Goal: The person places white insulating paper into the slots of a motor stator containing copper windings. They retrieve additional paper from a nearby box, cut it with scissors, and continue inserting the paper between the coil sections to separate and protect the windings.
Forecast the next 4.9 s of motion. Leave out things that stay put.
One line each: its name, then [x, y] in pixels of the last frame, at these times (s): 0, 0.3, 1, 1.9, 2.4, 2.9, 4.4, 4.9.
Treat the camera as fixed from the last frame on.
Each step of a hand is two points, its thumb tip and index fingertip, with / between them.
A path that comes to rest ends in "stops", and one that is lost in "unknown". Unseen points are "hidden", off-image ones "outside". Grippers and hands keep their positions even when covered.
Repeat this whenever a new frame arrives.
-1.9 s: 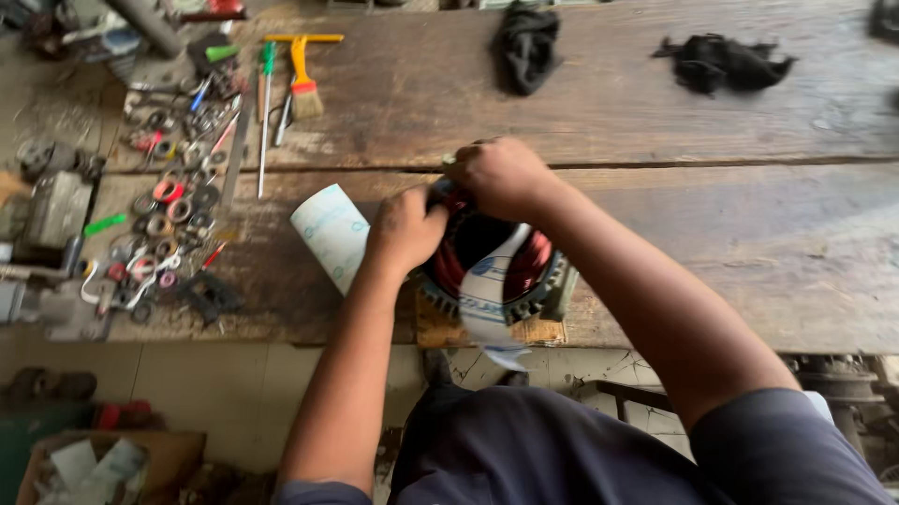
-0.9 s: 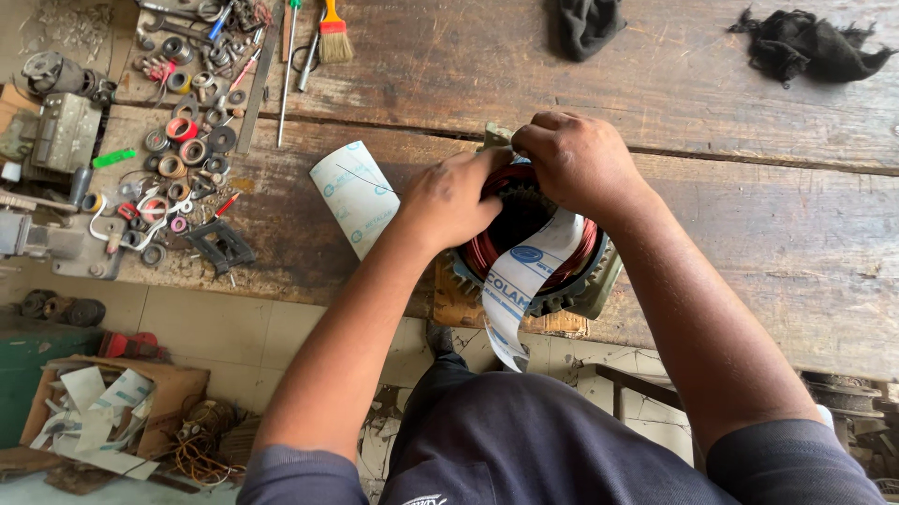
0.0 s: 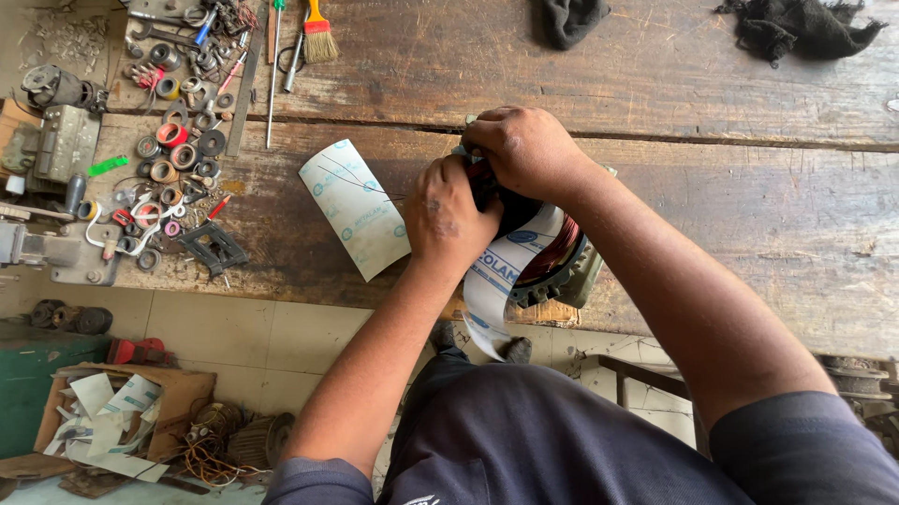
white insulating paper strip with blue print: [503, 264] [504, 259] [506, 260] [509, 256] [513, 257] [524, 256] [531, 257] [522, 257]
left hand: [494, 195]/[464, 172] [491, 197]/[459, 154] [463, 145]/[464, 148] [446, 161]/[449, 158] [467, 154]/[479, 146] [468, 165]/[474, 152] [480, 163]/[480, 147] [483, 152]/[486, 148]
right hand: [481, 152]/[475, 143] [489, 148]/[481, 142] [536, 155]/[535, 142] [528, 157]/[518, 137] [551, 161]/[536, 148] [547, 164]/[536, 148] [554, 168]/[570, 162] [549, 177]/[547, 161]

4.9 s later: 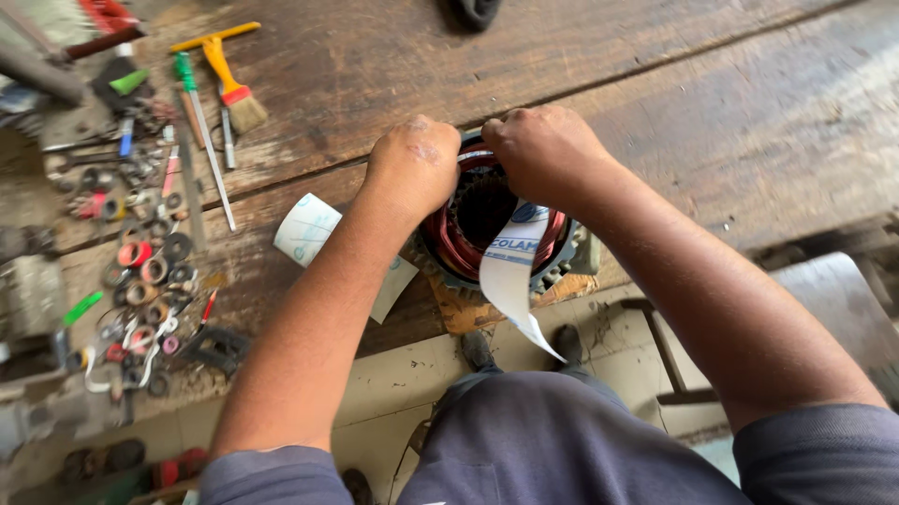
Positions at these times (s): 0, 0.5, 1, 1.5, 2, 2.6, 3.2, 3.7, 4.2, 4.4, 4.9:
white insulating paper strip with blue print: [514, 245] [515, 248] [515, 248] [515, 248] [515, 248] [515, 248] [515, 248] [515, 248] [503, 235] [506, 238] [529, 256]
short red pencil: [209, 304] [209, 304] [209, 304] [209, 304] [209, 304] [272, 320] [366, 343] [541, 324] [612, 246] [586, 232] [491, 201]
left hand: [439, 159]/[440, 154] [418, 265]/[400, 253] [488, 323]/[474, 310] [497, 330]/[480, 319] [460, 366]/[446, 360] [206, 296]/[183, 293] [342, 342]/[343, 333] [522, 320]/[519, 310] [430, 186]/[428, 159] [414, 190]/[432, 176] [442, 179]/[467, 165]
right hand: [511, 160]/[503, 146] [670, 177]/[670, 160] [660, 200]/[659, 189] [636, 256]/[633, 250] [582, 388]/[572, 377] [365, 417]/[365, 404] [400, 429]/[394, 371] [569, 367]/[562, 354] [635, 260]/[628, 234] [623, 240]/[615, 223] [507, 219]/[508, 202]

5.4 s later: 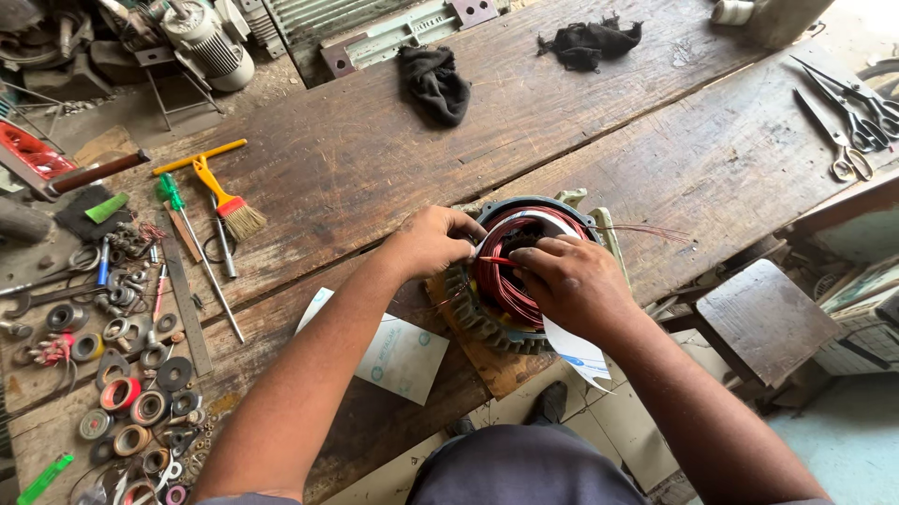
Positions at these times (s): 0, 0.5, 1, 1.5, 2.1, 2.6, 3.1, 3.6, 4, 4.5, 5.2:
white insulating paper strip with blue print: [570, 341] [569, 343] [566, 341] [565, 337] [561, 323] [562, 320] [561, 326] [562, 326] [564, 327] [567, 291] [572, 301]
short red pencil: [500, 261] [493, 259] [493, 257] [506, 243] [538, 225] [552, 231] [555, 241] [555, 240] [560, 239] [572, 241] [560, 238]
left hand: [468, 252]/[483, 239] [467, 251]/[485, 243] [462, 251]/[482, 243] [463, 253]/[480, 242] [466, 254]/[483, 241] [466, 255]/[483, 242] [468, 255]/[485, 242] [472, 255]/[486, 244] [472, 255]/[488, 245] [501, 241]/[509, 214] [526, 225]/[561, 216]
right hand: [519, 272]/[514, 257] [514, 272]/[507, 255] [514, 264]/[509, 250] [524, 254]/[525, 244] [544, 239]/[554, 244] [555, 242]/[570, 249] [557, 252]/[572, 258] [561, 251]/[574, 255] [565, 251]/[578, 257] [583, 256]/[580, 245] [567, 247]/[571, 240]

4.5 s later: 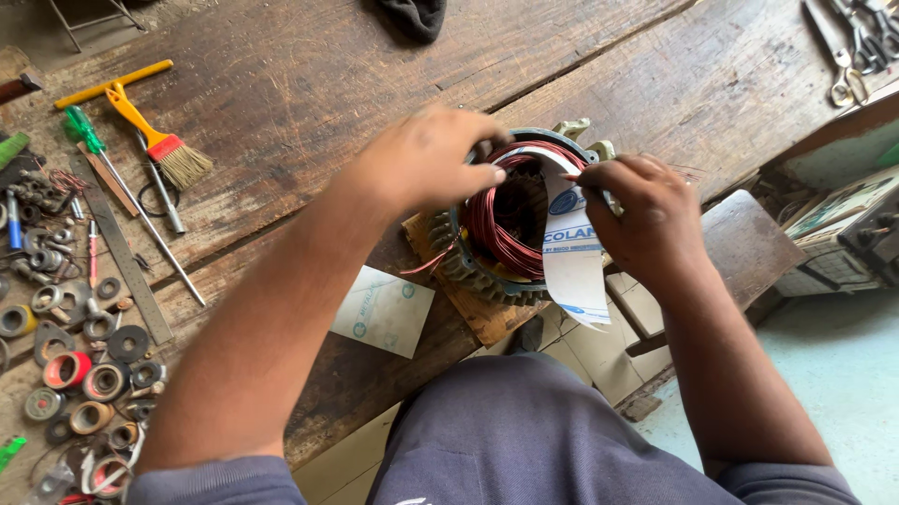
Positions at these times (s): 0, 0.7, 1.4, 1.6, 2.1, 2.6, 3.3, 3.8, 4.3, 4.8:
white insulating paper strip with blue print: [569, 236] [570, 245] [576, 245] [574, 245] [575, 229] [555, 230] [546, 233] [652, 58] [674, 44] [681, 122]
short red pencil: [573, 178] [553, 175] [556, 167] [582, 168] [665, 173] hidden hidden hidden outside [682, 42]
left hand: [494, 180]/[502, 147] [519, 159]/[559, 148] [527, 155]/[565, 146] [529, 156]/[565, 146] [499, 178]/[488, 155] [463, 182]/[451, 170] [449, 187]/[430, 174] [510, 32]/[490, 35] [536, 110]/[522, 98] [555, 241]/[529, 196]
right hand: [588, 195]/[586, 183] [566, 185]/[571, 176] [572, 176]/[586, 179] [565, 178]/[581, 180] [694, 177]/[673, 183] [566, 176]/[574, 171] [547, 168]/[554, 163] [655, 25]/[638, 22] [686, 10]/[668, 3] [692, 74]/[686, 59]

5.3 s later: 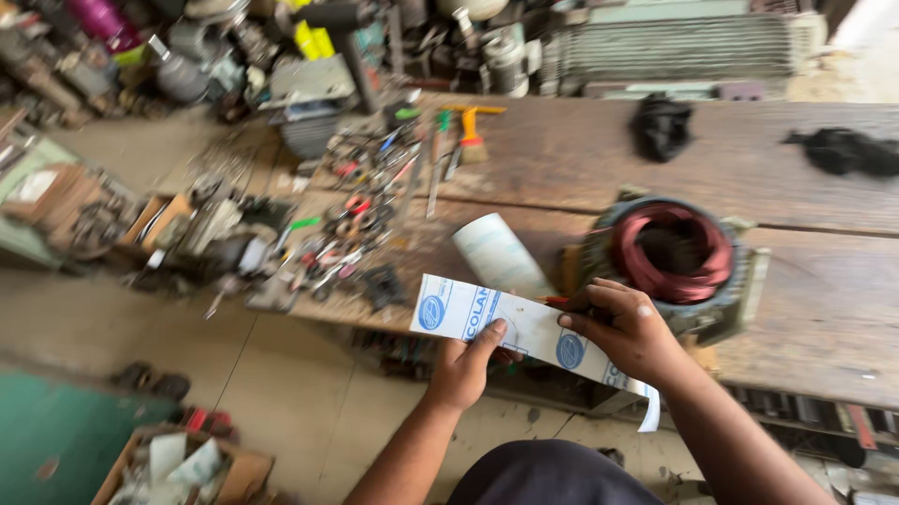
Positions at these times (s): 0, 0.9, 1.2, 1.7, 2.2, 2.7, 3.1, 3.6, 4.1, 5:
white insulating paper strip with blue print: [541, 332] [411, 353] [434, 304] [468, 302] [472, 297] [465, 306] [455, 303] [466, 294] [470, 290] [450, 293]
short red pencil: [556, 300] hidden hidden [481, 313] [489, 298] [422, 251] [400, 245] stops
left hand: [498, 327]/[508, 309] [308, 393]/[319, 385] [390, 340]/[396, 334] [402, 332]/[404, 332] [398, 329]/[403, 329] [410, 327]/[414, 327] [409, 324]/[411, 319] [410, 323]/[415, 319] [410, 319]/[417, 320] [408, 312]/[413, 313]
right hand: [563, 324]/[571, 313] [469, 321]/[471, 313] [479, 235]/[482, 224] [494, 324]/[481, 305] [486, 318]/[484, 306] [414, 258]/[413, 253] [393, 256]/[390, 246] [384, 284]/[393, 262] [394, 275]/[400, 259] [444, 279]/[448, 272]

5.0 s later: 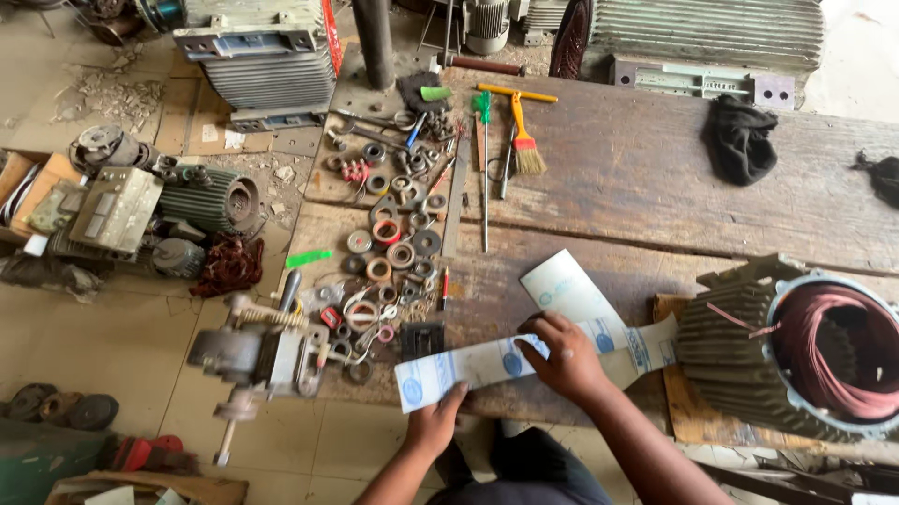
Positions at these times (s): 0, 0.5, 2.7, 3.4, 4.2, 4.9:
white insulating paper strip with blue print: [523, 356] [528, 361] hidden [567, 347] [574, 367] [578, 374]
large black-handled scissors: hidden hidden hidden [648, 481] [581, 454] [585, 459]
left hand: [465, 376]/[464, 371] [452, 387]/[454, 384] [654, 294]/[629, 288] [536, 385]/[530, 375] [538, 398]/[535, 392] [542, 407]/[537, 396]
right hand: [519, 344]/[523, 334] [498, 215]/[505, 203] outside outside/[646, 486] outside/[577, 482] outside/[579, 484]

